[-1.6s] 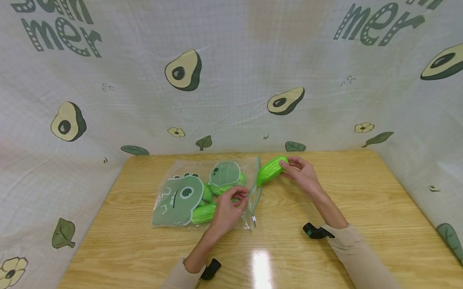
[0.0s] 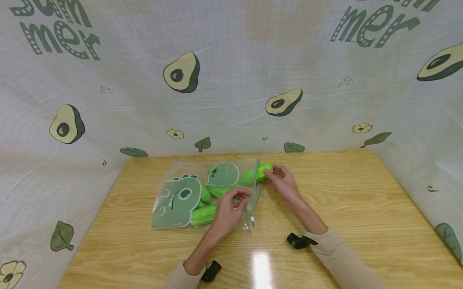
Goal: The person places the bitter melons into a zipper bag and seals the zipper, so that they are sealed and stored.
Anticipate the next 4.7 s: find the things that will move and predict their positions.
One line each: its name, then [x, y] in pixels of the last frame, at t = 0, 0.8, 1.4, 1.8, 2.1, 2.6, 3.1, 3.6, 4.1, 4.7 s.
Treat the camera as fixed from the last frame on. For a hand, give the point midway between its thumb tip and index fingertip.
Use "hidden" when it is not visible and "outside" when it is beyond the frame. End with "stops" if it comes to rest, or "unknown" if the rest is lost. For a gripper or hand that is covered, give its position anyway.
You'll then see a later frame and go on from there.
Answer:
green bitter melon: [256, 174] [253, 174] [249, 175] [246, 175] [245, 175] [243, 176] [239, 176] [237, 177] [234, 177] [233, 178]
right hand: [271, 168] [267, 170] [264, 172] [261, 173] [260, 174] [259, 175] [257, 174] [255, 175] [252, 176] [249, 178]

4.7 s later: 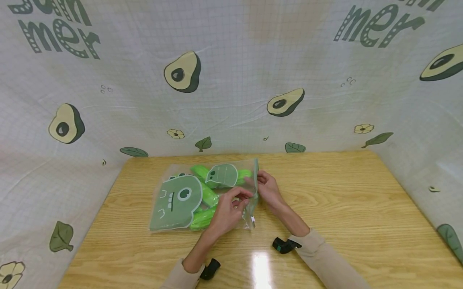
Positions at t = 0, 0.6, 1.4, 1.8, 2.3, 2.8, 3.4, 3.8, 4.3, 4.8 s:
left hand: [252, 201] [252, 201] [252, 202] [253, 201] [254, 201] [256, 205] [260, 211] [258, 217] [258, 224] [260, 234]
right hand: [250, 179] [248, 177] [247, 179] [249, 179] [255, 179] [262, 182] [266, 189] [269, 195] [272, 202] [274, 210]

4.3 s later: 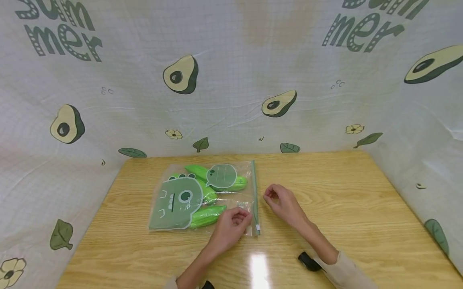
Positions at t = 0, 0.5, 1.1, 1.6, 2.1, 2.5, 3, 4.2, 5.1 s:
left hand: [254, 220] [256, 229] [263, 241] [267, 246] [268, 246] [268, 243] stops
right hand: [267, 199] [270, 207] [266, 215] [260, 223] [259, 231] [259, 232] [260, 229] [260, 222] [259, 217]

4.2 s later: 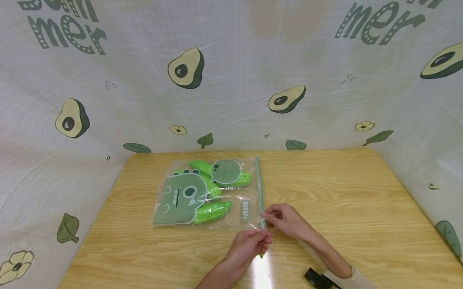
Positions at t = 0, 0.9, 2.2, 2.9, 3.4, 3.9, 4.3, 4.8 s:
right hand: [265, 220] [264, 215] [265, 207] [264, 202] [264, 199] [263, 194] [263, 191] [263, 188]

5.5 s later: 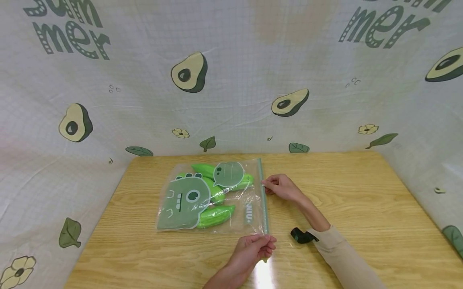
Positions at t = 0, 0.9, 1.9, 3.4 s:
right hand: [265, 187] [265, 181] [263, 174] [263, 165]

